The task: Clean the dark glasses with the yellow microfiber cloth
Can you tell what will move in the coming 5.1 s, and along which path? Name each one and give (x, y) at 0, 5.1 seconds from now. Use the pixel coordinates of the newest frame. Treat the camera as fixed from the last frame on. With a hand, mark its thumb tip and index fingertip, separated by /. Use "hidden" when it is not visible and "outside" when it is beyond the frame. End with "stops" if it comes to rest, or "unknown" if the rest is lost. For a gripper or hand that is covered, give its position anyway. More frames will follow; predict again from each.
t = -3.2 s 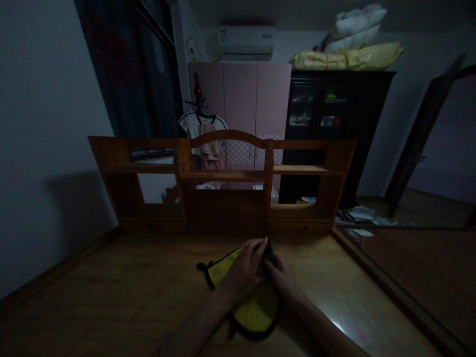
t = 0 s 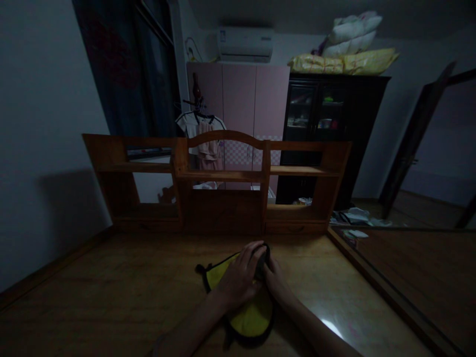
left hand: (256, 279)/(267, 248) (262, 284)/(260, 257)
right hand: (261, 259)/(256, 250) (288, 253)/(278, 232)

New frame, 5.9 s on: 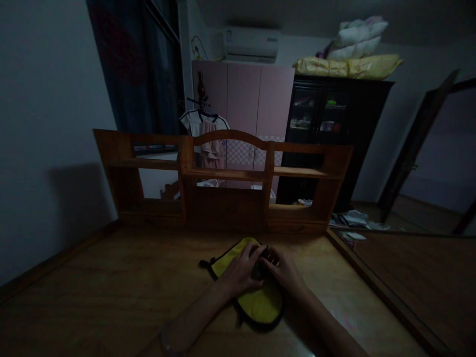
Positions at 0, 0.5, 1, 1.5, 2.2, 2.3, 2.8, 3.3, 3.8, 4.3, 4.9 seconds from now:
yellow microfiber cloth with dark trim: (251, 294) (250, 296) (245, 300) (243, 301) (242, 299) (242, 298) (240, 299) (238, 303) (236, 296) (235, 291) (233, 297)
small dark glass item: (261, 265) (258, 256) (261, 267) (261, 265) (258, 260) (257, 259) (258, 260) (259, 265) (257, 266) (255, 263) (253, 272)
left hand: (262, 283)/(268, 248) (265, 271)/(260, 237) (265, 284)/(268, 246) (264, 280)/(267, 245) (263, 272)/(262, 243) (262, 271)/(260, 243) (263, 275)/(260, 244) (262, 282)/(267, 249) (259, 290)/(263, 244) (238, 252)/(229, 248) (225, 255)/(222, 256)
right hand: (263, 260)/(262, 254) (268, 251)/(259, 249) (265, 263)/(262, 242) unknown

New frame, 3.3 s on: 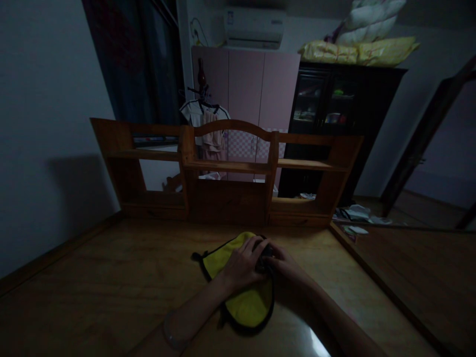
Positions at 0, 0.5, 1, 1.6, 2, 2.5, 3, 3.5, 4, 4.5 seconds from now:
yellow microfiber cloth with dark trim: (242, 293) (239, 286) (239, 282) (236, 287) (237, 289) (236, 288) (236, 290) (237, 292) (235, 284) (247, 286)
small dark glass item: (263, 257) (260, 258) (258, 255) (256, 264) (254, 266) (253, 266) (251, 265) (254, 260) (258, 254) (261, 258)
left hand: (266, 273)/(271, 241) (263, 280)/(267, 236) (241, 244)/(232, 239) (227, 247)/(225, 247) (236, 245)/(247, 235) (235, 240)/(241, 237) (233, 229)/(237, 222) (255, 242)/(255, 251) (266, 260)/(265, 245) (269, 281)/(269, 244)
right hand: (265, 260)/(260, 242) (266, 257)/(261, 242) (266, 256)/(263, 240) (264, 265)/(258, 241) (263, 265)/(256, 241) (261, 265)/(254, 245) (262, 266)/(255, 260) (262, 264)/(254, 251) (263, 256)/(258, 246) (268, 253)/(265, 251)

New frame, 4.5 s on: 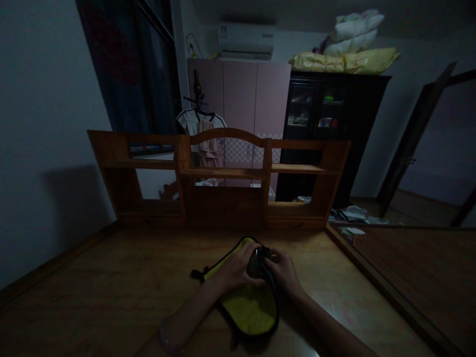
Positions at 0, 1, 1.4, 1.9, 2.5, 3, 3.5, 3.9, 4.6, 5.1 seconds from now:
yellow microfiber cloth with dark trim: (244, 293) (244, 296) (245, 296) (245, 295) (246, 296) (246, 296) (245, 296) (245, 298) (243, 301) (236, 299)
right hand: (264, 258)/(261, 256) (263, 265)/(259, 248) (263, 267)/(258, 253) (270, 256)/(270, 247) (272, 253)/(274, 256) (273, 251)/(271, 259) (268, 257)/(266, 252) (264, 262)/(264, 254) (263, 267)/(258, 256) (261, 274)/(254, 257)

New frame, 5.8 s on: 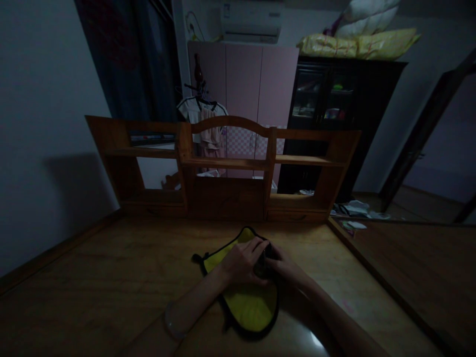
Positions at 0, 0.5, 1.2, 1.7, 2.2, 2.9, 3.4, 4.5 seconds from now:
left hand: (271, 285)/(271, 243) (269, 277)/(267, 238) (266, 275)/(266, 239) stops
right hand: (265, 262)/(258, 245) (263, 262)/(257, 242) (270, 248)/(264, 241) (265, 262)/(259, 245) (263, 261)/(258, 240) (268, 261)/(260, 240) (268, 257)/(261, 242) (267, 255)/(260, 244)

